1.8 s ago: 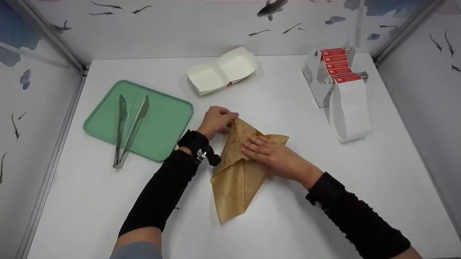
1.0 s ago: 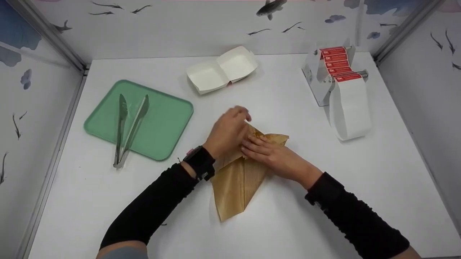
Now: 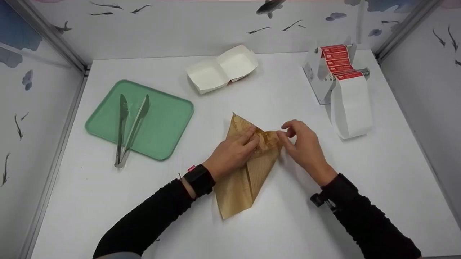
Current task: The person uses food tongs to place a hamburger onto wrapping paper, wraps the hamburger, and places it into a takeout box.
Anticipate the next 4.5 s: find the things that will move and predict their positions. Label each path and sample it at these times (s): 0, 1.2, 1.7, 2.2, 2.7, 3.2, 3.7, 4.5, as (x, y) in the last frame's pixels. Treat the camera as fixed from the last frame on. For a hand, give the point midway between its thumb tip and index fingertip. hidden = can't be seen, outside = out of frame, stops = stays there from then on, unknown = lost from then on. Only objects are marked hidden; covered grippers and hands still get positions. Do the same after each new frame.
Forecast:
left hand: (259, 146) (255, 146) (256, 149) (255, 144) (251, 136) (252, 118) (248, 116) (260, 139)
right hand: (279, 135) (289, 143) (257, 137) (257, 137) (255, 141) (254, 143) (254, 145) (260, 144)

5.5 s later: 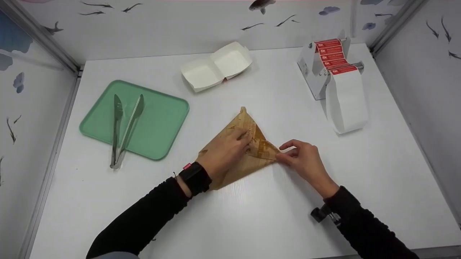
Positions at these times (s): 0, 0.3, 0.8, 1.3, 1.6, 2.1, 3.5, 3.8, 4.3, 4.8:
hamburger wrapped in brown paper: (239, 149) (239, 150) (240, 146) (239, 146) (238, 147) (239, 147) (253, 141) (255, 141) (257, 137) (260, 139)
left hand: (253, 143) (253, 143) (258, 146) (240, 134) (192, 134) (191, 138) (239, 141) (241, 146) (244, 148) (247, 153)
right hand: (281, 154) (281, 157) (255, 140) (251, 137) (252, 137) (254, 138) (261, 139) (266, 154) (265, 150) (268, 157)

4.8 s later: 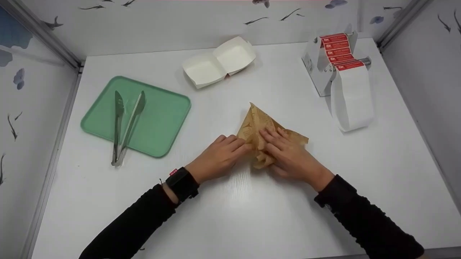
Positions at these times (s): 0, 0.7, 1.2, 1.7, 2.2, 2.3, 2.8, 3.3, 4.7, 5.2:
left hand: (250, 151) (240, 154) (233, 141) (258, 136) (267, 143) (267, 144) (268, 149) (276, 144) stops
right hand: (271, 155) (274, 147) (278, 151) (277, 143) (278, 142) (279, 141) (278, 138) (287, 150) (298, 155) (300, 158)

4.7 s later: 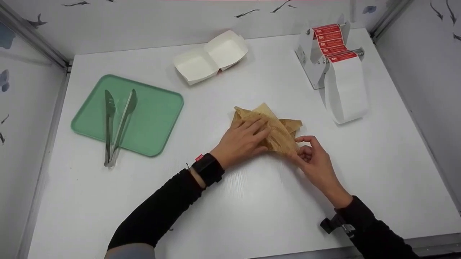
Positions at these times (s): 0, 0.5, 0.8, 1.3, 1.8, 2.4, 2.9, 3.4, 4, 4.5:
hamburger wrapped in brown paper: (264, 132) (265, 133) (260, 132) (260, 133) (258, 133) (256, 133) (245, 132) (242, 130) (238, 125) (236, 121)
left hand: (272, 140) (270, 141) (270, 140) (258, 133) (234, 134) (232, 128) (244, 123) (256, 133) (251, 131) (251, 131)
right hand: (293, 149) (295, 151) (277, 136) (264, 132) (263, 138) (261, 138) (256, 130) (258, 133) (256, 142) (299, 115)

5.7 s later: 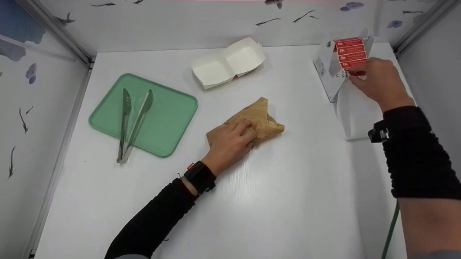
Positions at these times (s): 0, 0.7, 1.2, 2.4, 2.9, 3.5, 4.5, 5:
red label sticker: (357, 73) (373, 70) (422, 69) (255, 143) (254, 142) (253, 140) (251, 132) (249, 135)
left hand: (260, 140) (259, 140) (258, 138) (254, 137) (253, 137) (254, 135) (252, 132) (249, 134)
right hand: (353, 76) (381, 70) (416, 76) (267, 150) (263, 152) (258, 137) (256, 126) (254, 135)

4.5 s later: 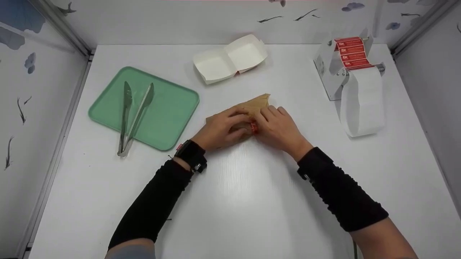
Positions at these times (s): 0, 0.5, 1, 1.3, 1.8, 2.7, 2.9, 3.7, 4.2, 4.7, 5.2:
hamburger wrapped in brown paper: (243, 119) (241, 120) (227, 121) (220, 123) (215, 126) (215, 123) (212, 122) (210, 123) (210, 122) (211, 124) (212, 129)
white clamshell takeout box: (230, 59) (230, 59) (230, 59) (230, 59) (229, 61) (270, 59) (265, 67) (267, 107) (265, 100) (265, 101) (267, 106)
red label sticker: (254, 127) (251, 130) (240, 130) (234, 133) (233, 133) (231, 131) (228, 126) (226, 123) (224, 121) (225, 121) (227, 130)
left hand: (254, 128) (251, 129) (239, 134) (234, 136) (233, 136) (231, 134) (229, 132) (228, 126) (225, 122) (215, 113) (217, 120)
right hand: (258, 122) (256, 131) (252, 91) (251, 76) (217, 85) (261, 91) (270, 101) (280, 145) (278, 137) (275, 135) (273, 144)

